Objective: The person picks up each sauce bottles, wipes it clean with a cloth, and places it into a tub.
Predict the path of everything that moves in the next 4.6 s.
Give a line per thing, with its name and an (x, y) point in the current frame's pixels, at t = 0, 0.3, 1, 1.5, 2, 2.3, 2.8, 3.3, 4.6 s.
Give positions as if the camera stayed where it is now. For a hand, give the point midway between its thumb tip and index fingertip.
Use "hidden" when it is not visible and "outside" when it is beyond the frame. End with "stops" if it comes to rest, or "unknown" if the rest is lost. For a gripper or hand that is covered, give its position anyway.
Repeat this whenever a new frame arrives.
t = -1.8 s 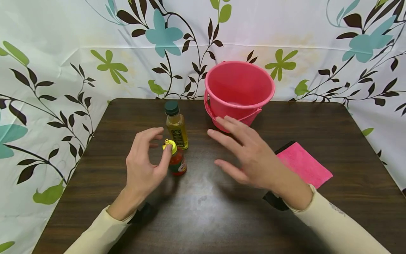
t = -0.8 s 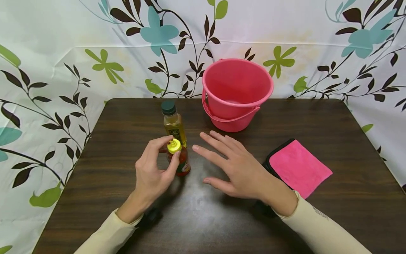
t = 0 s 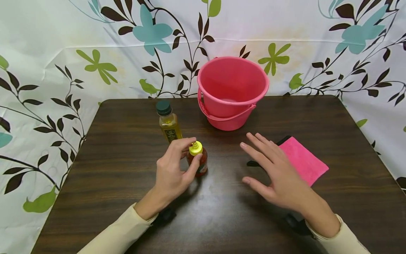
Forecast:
red sauce bottle with yellow cap: (199, 158) (207, 158) (221, 157) stops
pink cloth with black trim: (297, 164) (297, 164) (297, 164) (297, 164) (297, 164) (297, 164) (292, 162) (293, 160) (277, 153)
left hand: (191, 147) (201, 147) (220, 148) stops
right hand: (235, 163) (249, 162) (265, 163) (268, 157) (266, 163) (265, 165) (267, 163) (271, 161) (279, 147)

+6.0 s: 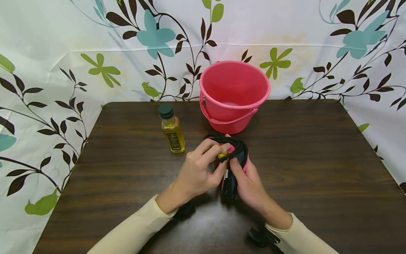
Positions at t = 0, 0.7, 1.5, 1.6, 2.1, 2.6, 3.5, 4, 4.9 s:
pink cloth with black trim: (234, 164) (237, 172) (238, 173) (237, 172) (239, 163) (247, 149) (239, 164) (233, 164) (237, 174)
right hand: (222, 150) (226, 162) (225, 161) (225, 160) (229, 151) (241, 144) (228, 152) (222, 148) (226, 164)

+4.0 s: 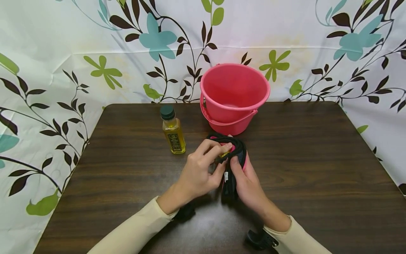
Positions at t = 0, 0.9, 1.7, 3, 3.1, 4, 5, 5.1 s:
pink cloth with black trim: (234, 164) (238, 174) (238, 172) (249, 159) (249, 160) (245, 168) (240, 173) (241, 173)
right hand: (223, 148) (227, 164) (226, 158) (246, 152) (245, 154) (238, 159) (231, 162) (231, 163)

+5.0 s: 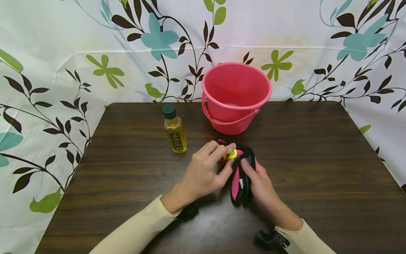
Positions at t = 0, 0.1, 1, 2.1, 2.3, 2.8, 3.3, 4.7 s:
pink cloth with black trim: (242, 171) (242, 171) (243, 174) (257, 153) (254, 160) (248, 164) (246, 163) (241, 173)
right hand: (232, 161) (233, 162) (232, 158) (260, 147) (255, 152) (245, 153) (233, 154) (230, 165)

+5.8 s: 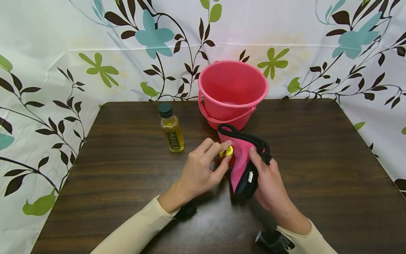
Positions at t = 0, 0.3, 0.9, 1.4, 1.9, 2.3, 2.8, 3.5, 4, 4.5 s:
pink cloth with black trim: (246, 159) (252, 153) (252, 157) (253, 157) (248, 159) (242, 161) (239, 167) (238, 168) (243, 160) (255, 148)
right hand: (239, 149) (246, 143) (246, 148) (246, 148) (240, 151) (232, 160) (228, 165) (228, 161) (236, 154) (251, 145)

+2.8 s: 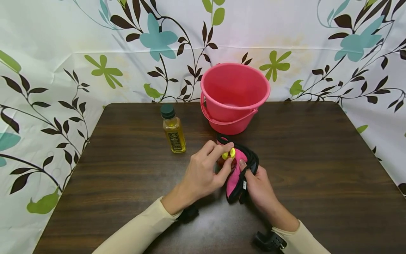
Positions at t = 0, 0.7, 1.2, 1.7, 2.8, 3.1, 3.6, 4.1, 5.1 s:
pink cloth with black trim: (241, 168) (240, 169) (244, 162) (256, 149) (252, 156) (250, 157) (243, 158) (240, 165) (241, 167)
right hand: (230, 166) (230, 163) (238, 155) (253, 146) (246, 147) (245, 151) (232, 151) (230, 161) (230, 159)

